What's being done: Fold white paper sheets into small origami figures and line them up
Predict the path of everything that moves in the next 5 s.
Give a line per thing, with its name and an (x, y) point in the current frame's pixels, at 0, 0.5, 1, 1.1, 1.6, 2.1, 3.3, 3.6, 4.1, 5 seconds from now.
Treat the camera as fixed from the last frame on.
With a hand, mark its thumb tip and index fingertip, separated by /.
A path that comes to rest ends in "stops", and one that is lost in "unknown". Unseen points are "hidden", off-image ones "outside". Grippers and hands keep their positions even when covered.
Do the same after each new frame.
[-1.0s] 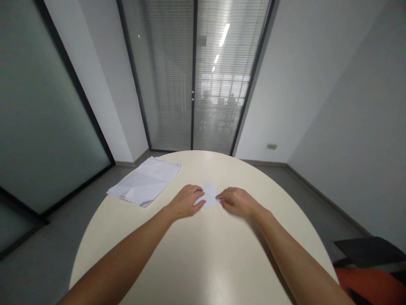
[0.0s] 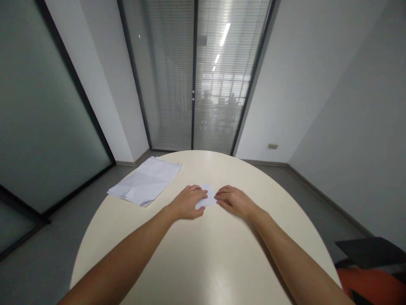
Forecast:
folded white paper boat: (207, 197) (207, 196) (206, 194) (207, 195) (207, 194) (207, 191) (212, 186) (211, 191) (211, 196) (212, 200)
left hand: (203, 209)/(208, 198) (204, 206)/(209, 200) (205, 205)/(207, 202) (205, 204)/(207, 202) (205, 204)/(208, 201) (204, 200)/(207, 199) (198, 187)/(200, 188) (195, 185)/(197, 184) (196, 195)/(201, 190) (206, 205)/(207, 199)
right hand: (218, 201)/(214, 200) (218, 204)/(214, 203) (218, 205)/(214, 204) (218, 207)/(213, 204) (218, 205)/(213, 204) (215, 205)/(210, 200) (223, 187)/(220, 185) (222, 185)/(220, 180) (220, 192)/(219, 189) (221, 195)/(215, 195)

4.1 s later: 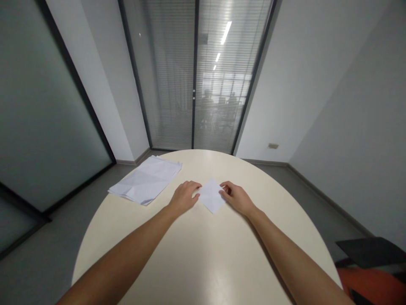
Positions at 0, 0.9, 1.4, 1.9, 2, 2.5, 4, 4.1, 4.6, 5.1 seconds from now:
left hand: (197, 194)/(202, 188) (207, 204)/(208, 198) (207, 205)/(207, 200) (204, 194)/(204, 195) (204, 193)/(204, 196) (199, 195)/(204, 187) (208, 205)/(213, 198) (208, 205)/(213, 198) (207, 202)/(210, 196) (206, 202)/(210, 197)
right hand: (221, 191)/(220, 188) (222, 194)/(216, 194) (228, 203)/(218, 200) (225, 198)/(221, 199) (225, 197)/(223, 200) (224, 193)/(219, 193) (216, 213)/(214, 210) (215, 213)/(216, 212) (216, 210)/(213, 208) (222, 202)/(221, 205)

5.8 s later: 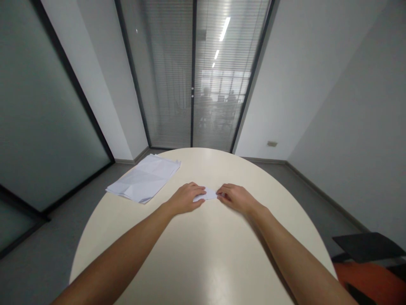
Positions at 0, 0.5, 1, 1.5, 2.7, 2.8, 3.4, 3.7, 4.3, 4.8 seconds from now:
left hand: (204, 200)/(207, 194) (202, 198)/(206, 192) (202, 196)/(202, 191) (202, 194)/(204, 192) (200, 189)/(201, 187) (198, 189)/(200, 187) (203, 195)/(206, 193) (203, 197)/(206, 197) (204, 199)/(205, 192) (204, 201)/(206, 191)
right hand: (219, 196)/(217, 196) (219, 195)/(216, 195) (220, 190)/(218, 191) (223, 184)/(221, 183) (218, 191)/(211, 185) (217, 192)/(211, 187) (213, 199)/(207, 199) (213, 203)/(208, 203) (209, 204)/(206, 189) (208, 204)/(205, 188)

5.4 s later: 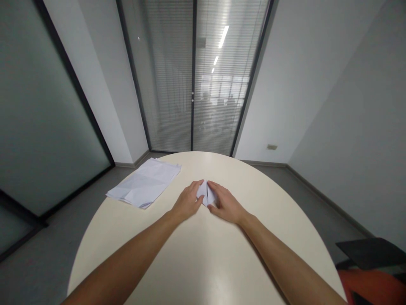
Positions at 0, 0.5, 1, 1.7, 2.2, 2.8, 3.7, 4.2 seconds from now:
folded white paper boat: (206, 194) (209, 194) (207, 192) (206, 190) (208, 184) (210, 194) (206, 198) (209, 200)
left hand: (203, 196)/(205, 182) (204, 193)/(207, 194) (206, 194)/(208, 194) (195, 184)/(197, 182) (189, 179)/(188, 180) (198, 192)/(201, 181) (207, 203)/(208, 192) (210, 207)/(210, 196)
right hand: (210, 206)/(207, 183) (214, 194)/(208, 193) (211, 195)/(206, 192) (220, 184)/(217, 182) (230, 178)/(228, 179) (228, 187)/(227, 187) (209, 206)/(207, 192) (213, 203)/(208, 192)

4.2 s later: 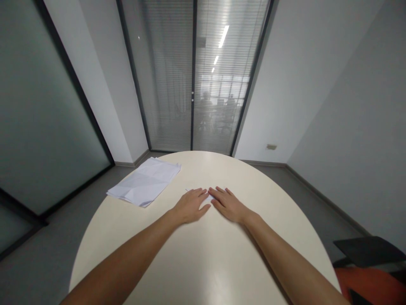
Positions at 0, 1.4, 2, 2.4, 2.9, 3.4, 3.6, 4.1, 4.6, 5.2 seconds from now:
folded white paper boat: (208, 198) (210, 192) (215, 184) (235, 172) (253, 174) stops
right hand: (213, 201)/(207, 190) (222, 200)/(218, 191) (229, 188)/(225, 183) (250, 184)/(240, 177) (254, 185)/(250, 182) (246, 185)/(242, 182) (234, 188)/(230, 186) (228, 193)/(226, 187) stops

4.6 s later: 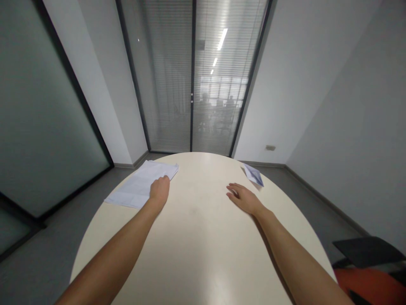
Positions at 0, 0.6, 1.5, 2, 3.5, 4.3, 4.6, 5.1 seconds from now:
white paper sheet: (142, 183) (147, 182) (210, 194) (213, 214) (225, 213) (232, 229) (231, 227) (223, 216)
left hand: (163, 182)/(165, 182) (169, 183)/(169, 184) (210, 211)/(210, 211) (197, 203)/(202, 199) (213, 222)/(218, 206) (224, 275)/(238, 242) (224, 271)/(237, 236) (219, 255)/(230, 224)
right hand: (229, 194)/(227, 188) (229, 194)/(227, 188) (237, 178)/(233, 179) (211, 209)/(211, 202) (219, 195)/(216, 188) (215, 202)/(208, 193) (220, 196)/(219, 186) (223, 193)/(223, 185)

